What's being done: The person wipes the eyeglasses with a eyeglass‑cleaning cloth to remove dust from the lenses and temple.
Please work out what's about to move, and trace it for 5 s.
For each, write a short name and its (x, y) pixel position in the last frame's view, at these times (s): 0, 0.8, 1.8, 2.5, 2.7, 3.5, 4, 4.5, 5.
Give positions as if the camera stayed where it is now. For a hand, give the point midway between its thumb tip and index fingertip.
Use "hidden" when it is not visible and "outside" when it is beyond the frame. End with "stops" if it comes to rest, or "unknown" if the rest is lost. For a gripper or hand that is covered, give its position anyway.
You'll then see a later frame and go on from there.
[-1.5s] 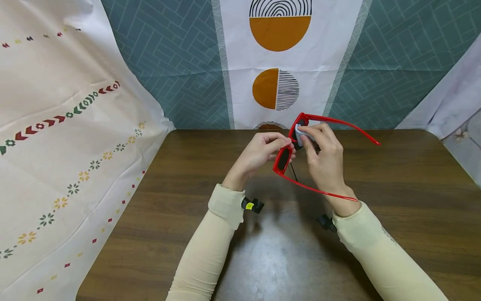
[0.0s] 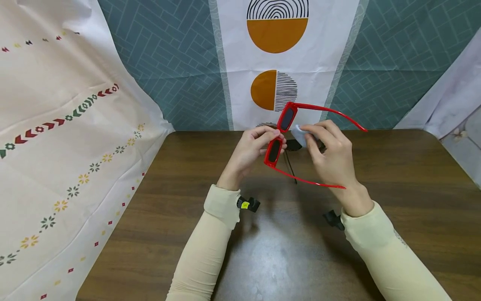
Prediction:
light blue cleaning cloth: (299, 135) (284, 149) (278, 163) (279, 156) (275, 162) (281, 147) (276, 162) (280, 147) (283, 146)
right hand: (301, 132) (284, 148) (276, 161) (275, 154) (272, 162) (278, 148) (272, 162) (277, 151) (280, 147)

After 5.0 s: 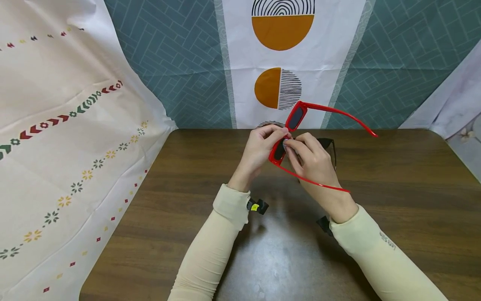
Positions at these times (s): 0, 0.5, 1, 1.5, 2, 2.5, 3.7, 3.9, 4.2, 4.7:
red-framed sunglasses: (289, 133) (284, 130) (285, 130) (285, 130) (284, 130) (283, 130) (281, 130) (277, 128) (274, 127) (267, 129)
light blue cleaning cloth: (287, 145) (285, 158) (284, 163) (286, 165) (287, 165) (289, 161) (299, 148) stops
left hand: (286, 132) (281, 130) (282, 130) (282, 130) (282, 130) (281, 129) (278, 129) (275, 128) (272, 128) (265, 130)
right hand: (285, 146) (279, 156) (277, 162) (278, 162) (279, 163) (284, 158) (298, 145) stops

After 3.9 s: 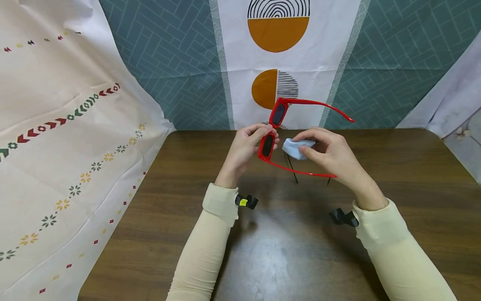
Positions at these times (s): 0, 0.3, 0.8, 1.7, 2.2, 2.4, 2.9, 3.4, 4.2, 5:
red-framed sunglasses: (274, 130) (271, 128) (264, 130) (246, 138) (243, 142) (243, 143) (240, 143) (239, 145) (238, 149) (237, 150)
light blue cleaning cloth: (296, 148) (299, 147) (298, 148) (303, 153) (299, 159) (294, 164) (291, 166) (291, 167) (290, 168) (297, 153)
left hand: (271, 130) (268, 129) (261, 131) (243, 139) (239, 145) (239, 146) (235, 146) (234, 149) (233, 149) (248, 135)
right hand: (294, 145) (298, 144) (297, 147) (302, 153) (297, 159) (292, 162) (289, 166) (290, 167) (287, 169) (296, 152)

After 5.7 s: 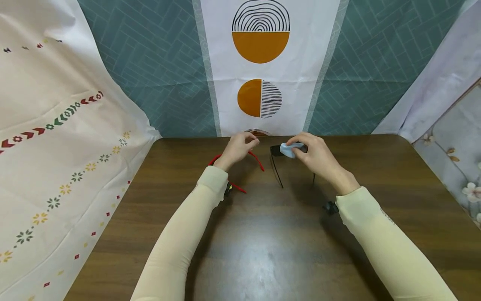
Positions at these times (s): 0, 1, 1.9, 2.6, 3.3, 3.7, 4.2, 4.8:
black sunglasses: (290, 149) (290, 149) (291, 149) (296, 150) (291, 147) (283, 147) (273, 153) (273, 149)
light blue cleaning cloth: (289, 150) (291, 144) (292, 145) (300, 134) (304, 125) (303, 124) (300, 128) (297, 130)
left hand: (256, 141) (270, 146) (271, 150) (284, 139) (287, 135) (281, 138) (272, 138) (269, 136)
right hand: (288, 147) (290, 141) (290, 142) (299, 131) (304, 121) (303, 120) (299, 124) (297, 126)

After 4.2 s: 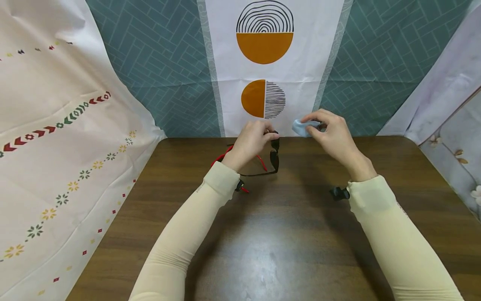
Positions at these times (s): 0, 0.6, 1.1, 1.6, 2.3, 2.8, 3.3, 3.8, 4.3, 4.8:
black sunglasses: (275, 151) (273, 149) (277, 153) (273, 156) (274, 160) (282, 158) (282, 159) (277, 164) stops
light blue cleaning cloth: (303, 128) (301, 130) (299, 131) (299, 132) (297, 133) (292, 133) (285, 134) (276, 141) (272, 146) (271, 151)
left hand: (276, 138) (272, 136) (275, 136) (276, 137) (274, 137) (271, 135) (269, 133) (267, 136) (265, 138) (261, 136)
right hand: (303, 124) (300, 126) (299, 127) (299, 129) (297, 130) (293, 130) (286, 131) (275, 143) (270, 148) (270, 156)

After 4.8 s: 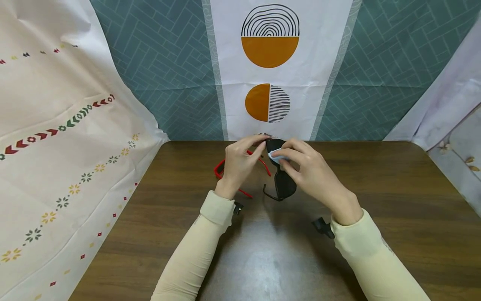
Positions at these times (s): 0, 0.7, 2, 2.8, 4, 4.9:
light blue cleaning cloth: (276, 156) (295, 143) (287, 164) (288, 146) (291, 159) (289, 158)
right hand: (275, 161) (293, 143) (286, 163) (287, 151) (290, 160) (289, 159)

